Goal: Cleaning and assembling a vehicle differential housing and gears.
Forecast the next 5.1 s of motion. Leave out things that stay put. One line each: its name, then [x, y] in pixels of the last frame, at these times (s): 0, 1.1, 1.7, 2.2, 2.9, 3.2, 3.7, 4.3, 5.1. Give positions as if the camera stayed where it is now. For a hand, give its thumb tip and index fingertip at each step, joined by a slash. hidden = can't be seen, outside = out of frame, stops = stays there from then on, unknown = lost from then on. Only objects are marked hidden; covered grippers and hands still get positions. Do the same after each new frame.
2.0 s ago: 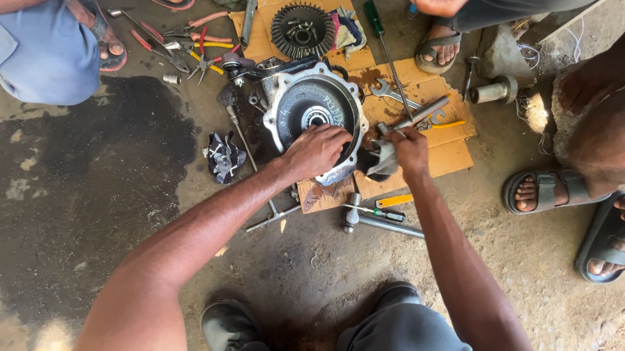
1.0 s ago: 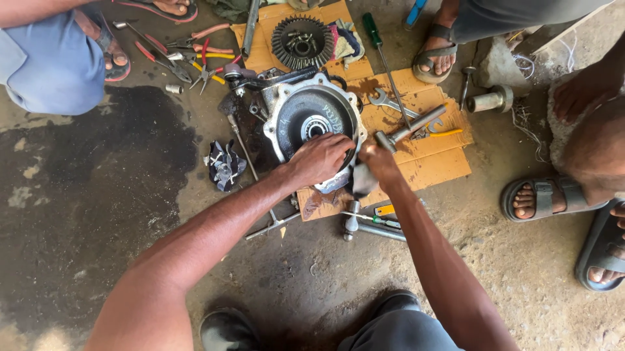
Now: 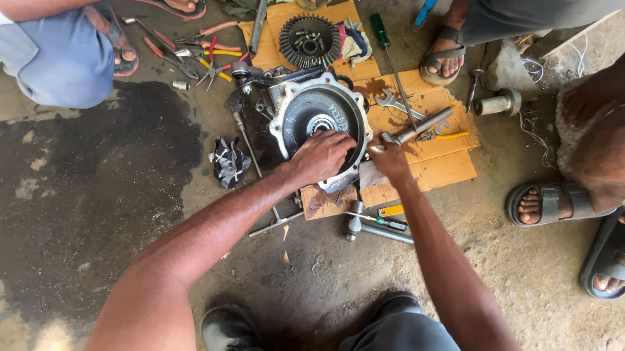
grey cleaning rag: [371, 174] [414, 127] [397, 142] [430, 105] [425, 139] [362, 129] [356, 109] [364, 137] [327, 180]
round metal differential housing: [319, 127] [319, 127] [319, 127] [319, 127] [319, 127] [316, 143] [310, 130] [311, 134] [308, 126]
left hand: [343, 156]/[351, 144] [401, 153]/[397, 151] [372, 96]/[381, 106] [421, 148]/[411, 122] [381, 155]/[378, 140] [310, 95]/[323, 71] [307, 100]/[311, 78] [305, 100]/[310, 77] [306, 87]/[312, 65]
right hand: [370, 149]/[373, 150] [434, 115]/[436, 104] [425, 151]/[423, 139] [448, 127]/[478, 70] [450, 108]/[442, 97] [365, 120]/[351, 101] [360, 125]/[359, 116] [374, 139]/[364, 128] [312, 164]/[304, 158]

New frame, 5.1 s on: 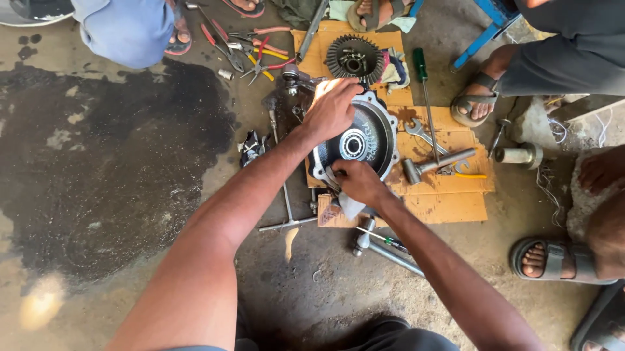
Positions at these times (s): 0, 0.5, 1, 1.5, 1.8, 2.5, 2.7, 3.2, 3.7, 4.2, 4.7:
grey cleaning rag: [350, 198] [332, 196] [342, 152] [317, 155] [291, 153] [347, 159] [346, 149] [344, 175] [350, 158] [362, 152] [372, 139]
round metal differential housing: [352, 142] [354, 174] [363, 169] [363, 169] [363, 169] [362, 160] [356, 152] [362, 155] [358, 149] [352, 155] [351, 155]
left hand: [348, 108]/[358, 89] [343, 100]/[350, 97] [354, 88]/[362, 104] [316, 119]/[323, 117] [327, 132]/[325, 135] [338, 112]/[343, 101] [336, 109]/[339, 108] [345, 105]/[352, 101] [365, 99]/[355, 106] [368, 105]/[363, 106] [366, 111]/[365, 105]
right hand: [339, 179]/[331, 173] [330, 154]/[330, 148] [373, 115]/[361, 99] [354, 138]/[350, 131] [326, 148]/[344, 116] [368, 122]/[363, 118] [357, 120]/[358, 113] [346, 136]/[348, 142] [364, 117]/[360, 115] [362, 126]/[369, 131] [361, 133]/[365, 122]

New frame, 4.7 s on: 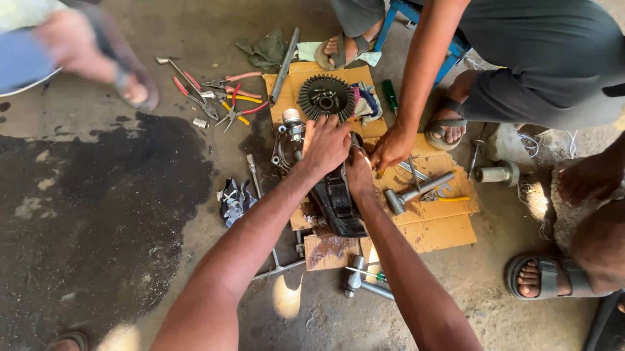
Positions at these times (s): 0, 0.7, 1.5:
grey cleaning rag: [357, 161] [361, 174] [371, 200]
right hand: [346, 157]/[349, 145] [357, 167]/[360, 167] [370, 218]/[367, 215]

